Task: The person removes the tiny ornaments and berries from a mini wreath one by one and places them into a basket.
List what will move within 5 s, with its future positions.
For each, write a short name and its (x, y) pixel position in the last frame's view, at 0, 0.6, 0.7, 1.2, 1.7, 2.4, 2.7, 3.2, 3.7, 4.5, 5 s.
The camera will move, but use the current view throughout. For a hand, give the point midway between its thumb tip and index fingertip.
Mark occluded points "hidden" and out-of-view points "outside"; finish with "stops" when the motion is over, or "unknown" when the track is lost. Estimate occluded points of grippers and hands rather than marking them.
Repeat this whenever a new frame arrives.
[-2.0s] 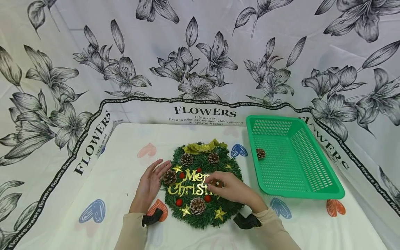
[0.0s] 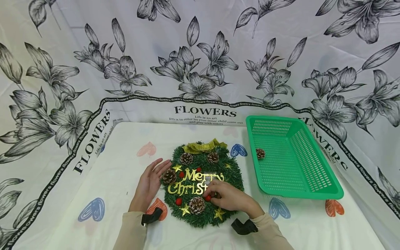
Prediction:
red ball ornament: (208, 198) (207, 197) (207, 196) (209, 194) (209, 189) (209, 188) (210, 188) (213, 182) (217, 175) (227, 164) (236, 157)
right hand: (202, 201) (201, 200) (201, 200) (203, 197) (202, 192) (202, 192) (203, 192) (206, 185) (211, 177) (222, 166) (229, 160)

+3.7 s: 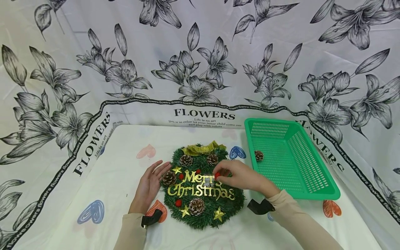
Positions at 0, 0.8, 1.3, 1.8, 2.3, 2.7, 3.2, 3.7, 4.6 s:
red ball ornament: (217, 176) (226, 165) (235, 158) (246, 152) (254, 148) (258, 145) (261, 142) (264, 141) (264, 144)
right hand: (211, 179) (221, 167) (229, 161) (239, 154) (248, 149) (252, 146) (256, 143) stops

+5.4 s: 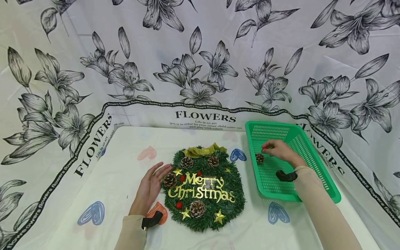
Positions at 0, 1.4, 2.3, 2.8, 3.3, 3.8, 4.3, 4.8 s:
red ball ornament: (264, 149) (265, 178) (265, 178) (265, 178) (265, 178) hidden hidden hidden
right hand: (258, 150) (257, 149) (248, 141) (240, 138) (230, 138) (220, 142) (214, 148) (209, 153)

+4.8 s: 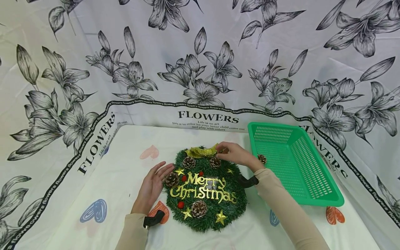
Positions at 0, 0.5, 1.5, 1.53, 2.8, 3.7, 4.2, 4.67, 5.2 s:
pine cone: (215, 162) (215, 162) (216, 162) (216, 162) (214, 161) (216, 159) (219, 157) (221, 156) (226, 153)
right hand: (212, 153) (209, 158) (207, 162) (207, 162) (205, 164) (206, 161) (209, 160) (211, 158) (215, 155)

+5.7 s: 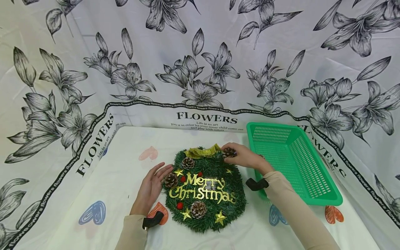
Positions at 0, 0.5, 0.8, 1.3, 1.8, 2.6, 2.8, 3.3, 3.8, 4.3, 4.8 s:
pine cone: (229, 153) (235, 150) (240, 148) (245, 146) (252, 143) (260, 143) (263, 144) (267, 143) (271, 144) (273, 146) (272, 149)
right hand: (219, 155) (224, 152) (229, 150) (233, 148) (240, 143) (250, 144) (253, 144) (257, 142) (261, 142) (262, 145) (261, 149)

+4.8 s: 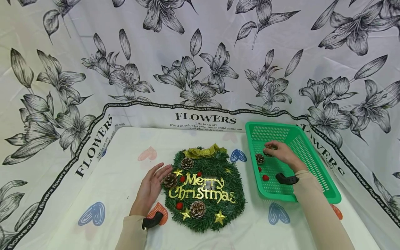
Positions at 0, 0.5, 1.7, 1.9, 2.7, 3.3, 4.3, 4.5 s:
pine cone: (271, 149) (270, 152) (270, 163) stops
right hand: (260, 148) (260, 151) (261, 147) (262, 145) (253, 139) (240, 140) (217, 161) (213, 166)

